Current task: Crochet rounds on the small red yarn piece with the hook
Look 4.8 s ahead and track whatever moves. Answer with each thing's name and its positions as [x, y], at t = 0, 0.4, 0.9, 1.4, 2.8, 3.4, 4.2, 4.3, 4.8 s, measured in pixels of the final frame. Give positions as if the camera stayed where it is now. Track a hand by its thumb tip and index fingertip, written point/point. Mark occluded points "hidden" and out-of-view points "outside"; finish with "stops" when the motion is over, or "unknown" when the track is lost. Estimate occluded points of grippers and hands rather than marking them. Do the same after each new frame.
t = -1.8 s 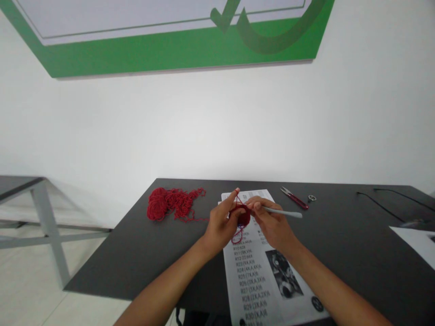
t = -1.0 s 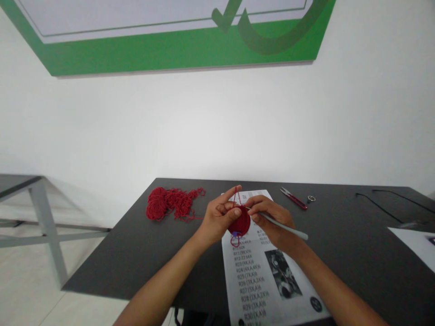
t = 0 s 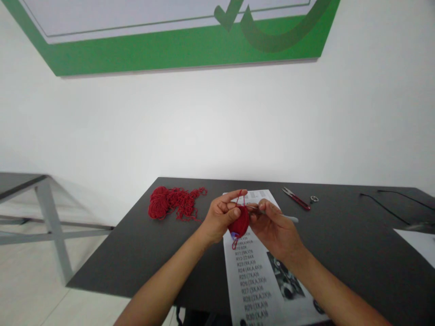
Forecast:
grey-handled crochet hook: [271, 214] [276, 205] [286, 209] [283, 221] [276, 210] [261, 234] [278, 225] [277, 224] [276, 218]
small red crochet piece: [240, 222] [247, 219] [246, 220] [246, 219] [236, 210] [248, 218] [235, 215] [234, 215] [238, 217]
left hand: [241, 211]/[246, 192] [249, 210]/[244, 190] [246, 204]/[244, 191] [242, 204]/[242, 191] [235, 201]/[233, 187] [246, 209]/[245, 194] [234, 203]/[239, 188] [233, 204]/[240, 190] [236, 206]/[242, 192]
right hand: [264, 203]/[259, 211] [259, 201]/[256, 200] [262, 204]/[259, 207] [256, 214]/[253, 212] [259, 203]/[253, 208] [248, 215]/[244, 208] [254, 217]/[251, 219] [255, 217]/[252, 219] [262, 209]/[257, 214]

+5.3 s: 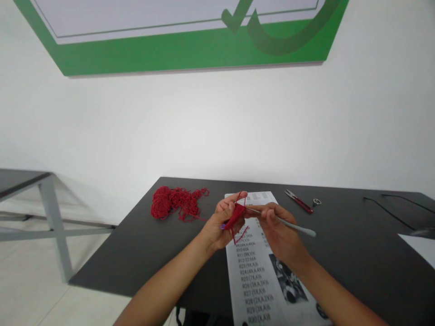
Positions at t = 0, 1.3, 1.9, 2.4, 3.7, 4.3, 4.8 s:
grey-handled crochet hook: [279, 219] [282, 213] [294, 212] [291, 217] [269, 241] [282, 229] [283, 219]
small red crochet piece: [236, 216] [252, 221] [251, 220] [250, 217] [249, 218] [244, 210] [240, 210]
left hand: [235, 204]/[244, 195] [249, 212]/[248, 195] [252, 211]/[248, 194] [251, 211]/[248, 193] [249, 204]/[247, 191] [244, 205]/[242, 186] [242, 202]/[241, 188]
right hand: [268, 211]/[262, 218] [262, 209]/[259, 207] [270, 205]/[264, 209] [262, 211]/[258, 212] [253, 219]/[245, 214] [255, 213]/[252, 213] [262, 206]/[255, 209]

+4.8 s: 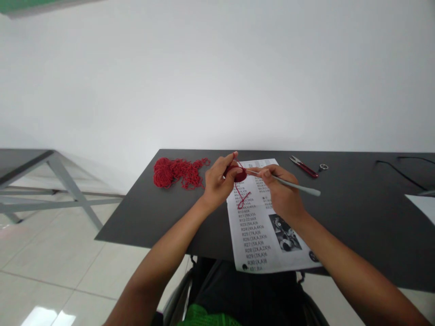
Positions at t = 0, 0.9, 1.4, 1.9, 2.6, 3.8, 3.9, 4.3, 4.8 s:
grey-handled crochet hook: [283, 181] [266, 203] [277, 192] [278, 193] [281, 183] [284, 180] stops
small red crochet piece: [239, 175] [249, 180] [240, 182] [237, 179] [236, 178] [250, 183] stops
left hand: [240, 168]/[240, 153] [249, 171]/[247, 159] [245, 172]/[245, 159] [238, 169]/[242, 157] [240, 170]/[241, 160] [256, 177]/[249, 161] [255, 177]/[248, 161] [254, 174]/[248, 161] [245, 171]/[247, 163]
right hand: [261, 169]/[254, 173] [252, 183]/[245, 179] [253, 184]/[251, 187] [254, 185]/[251, 187] [264, 175]/[257, 179] [259, 172]/[257, 169] [258, 171]/[256, 169] [254, 172]/[254, 172] [256, 174]/[258, 172]

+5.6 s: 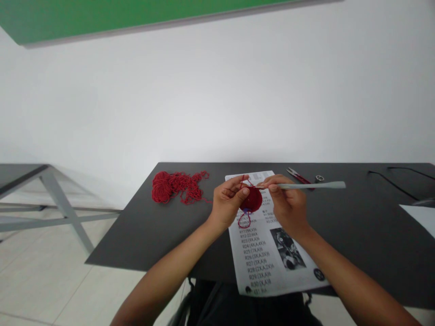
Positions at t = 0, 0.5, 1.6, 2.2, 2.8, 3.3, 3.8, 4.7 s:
grey-handled crochet hook: [299, 186] [298, 191] [282, 210] [277, 205] [283, 191] [287, 201] [287, 204] [281, 188]
small red crochet piece: [252, 199] [252, 198] [249, 194] [241, 188] [251, 197] [250, 203] [242, 202] [251, 198]
left hand: [252, 190]/[248, 177] [253, 191]/[249, 177] [250, 190]/[246, 173] [240, 184]/[242, 171] [249, 192]/[249, 178] [251, 191]/[249, 177] [243, 191]/[247, 175] [253, 195]/[250, 178]
right hand: [270, 183]/[263, 188] [265, 188]/[260, 191] [256, 194]/[250, 190] [254, 194]/[246, 183] [262, 185]/[254, 190] [258, 194]/[251, 194] [261, 199]/[258, 201] [270, 182]/[262, 186]

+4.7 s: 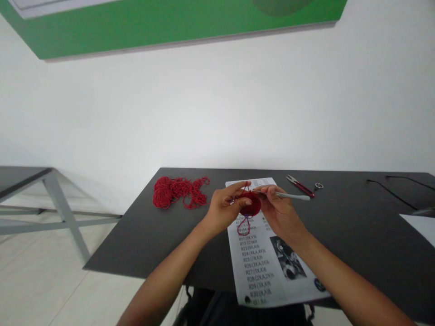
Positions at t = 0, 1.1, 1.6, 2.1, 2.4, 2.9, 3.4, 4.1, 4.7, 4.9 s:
grey-handled crochet hook: [280, 195] [293, 195] [277, 214] [268, 219] [282, 202] [283, 196] [281, 212] [280, 210] [281, 213] [284, 211]
small red crochet piece: [251, 204] [252, 207] [246, 202] [249, 202] [246, 196] [243, 196] [250, 203] [244, 204] [236, 201] [237, 203]
left hand: [254, 202]/[250, 184] [255, 201]/[251, 186] [250, 200]/[252, 187] [252, 196]/[249, 183] [243, 192]/[242, 178] [239, 188]/[239, 177] [249, 195]/[247, 182] [246, 194]/[246, 186] [237, 192]/[242, 185] [236, 192]/[242, 187]
right hand: [269, 188]/[262, 192] [266, 192]/[261, 195] [253, 203]/[249, 202] [253, 202]/[247, 197] [257, 193]/[250, 191] [271, 187]/[264, 193] [256, 200]/[251, 197] [254, 202]/[254, 203] [260, 206]/[258, 205] [263, 204]/[258, 204]

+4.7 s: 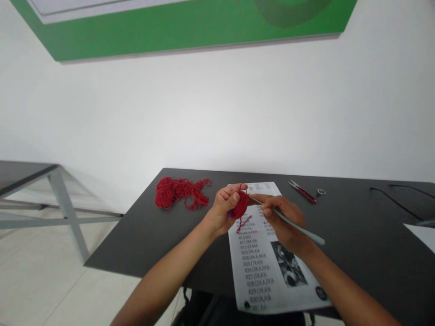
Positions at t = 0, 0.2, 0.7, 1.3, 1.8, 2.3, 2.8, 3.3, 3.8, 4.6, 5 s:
grey-handled crochet hook: [284, 218] [286, 216] [277, 205] [285, 202] [297, 203] [270, 231] [270, 225] [287, 210] [282, 198] [278, 229] [286, 218]
small red crochet piece: [239, 205] [240, 206] [247, 211] [251, 208] [252, 209] [252, 207] [248, 206] [244, 199] [248, 203] [251, 210] [248, 207]
left hand: [240, 196]/[245, 189] [240, 196]/[246, 191] [247, 202]/[250, 195] [258, 205]/[253, 193] [259, 206]/[254, 195] [254, 204]/[255, 188] [259, 203]/[252, 185] [244, 195]/[243, 179] [247, 196]/[244, 182] [252, 197]/[254, 192] [245, 197]/[248, 185]
right hand: [262, 210]/[260, 209] [266, 208]/[261, 209] [271, 195]/[269, 203] [267, 195]/[263, 194] [270, 197]/[265, 200] [254, 212]/[249, 204] [257, 213]/[250, 205] [261, 201]/[257, 199] [273, 191]/[267, 198] [260, 210]/[252, 205] [262, 208]/[261, 208]

